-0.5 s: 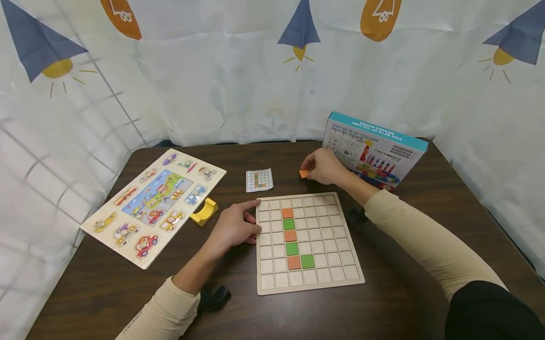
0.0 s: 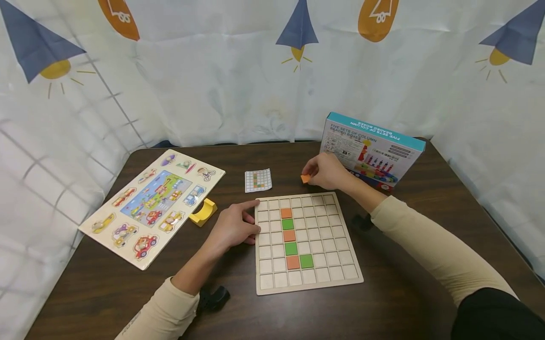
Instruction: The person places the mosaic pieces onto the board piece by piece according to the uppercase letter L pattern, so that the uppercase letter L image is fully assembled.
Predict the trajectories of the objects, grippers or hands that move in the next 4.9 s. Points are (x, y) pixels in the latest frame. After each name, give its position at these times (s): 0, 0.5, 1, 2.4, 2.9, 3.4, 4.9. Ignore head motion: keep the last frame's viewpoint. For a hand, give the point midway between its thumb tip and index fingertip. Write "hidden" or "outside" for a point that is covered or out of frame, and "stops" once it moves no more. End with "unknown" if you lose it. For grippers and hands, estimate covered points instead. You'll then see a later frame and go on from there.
orange square mosaic tile: (305, 178) (308, 183) (310, 192) (317, 228) (320, 241) (320, 252) (319, 259)
right hand: (299, 180) (301, 185) (303, 193) (310, 230) (312, 246) (314, 257) (313, 262)

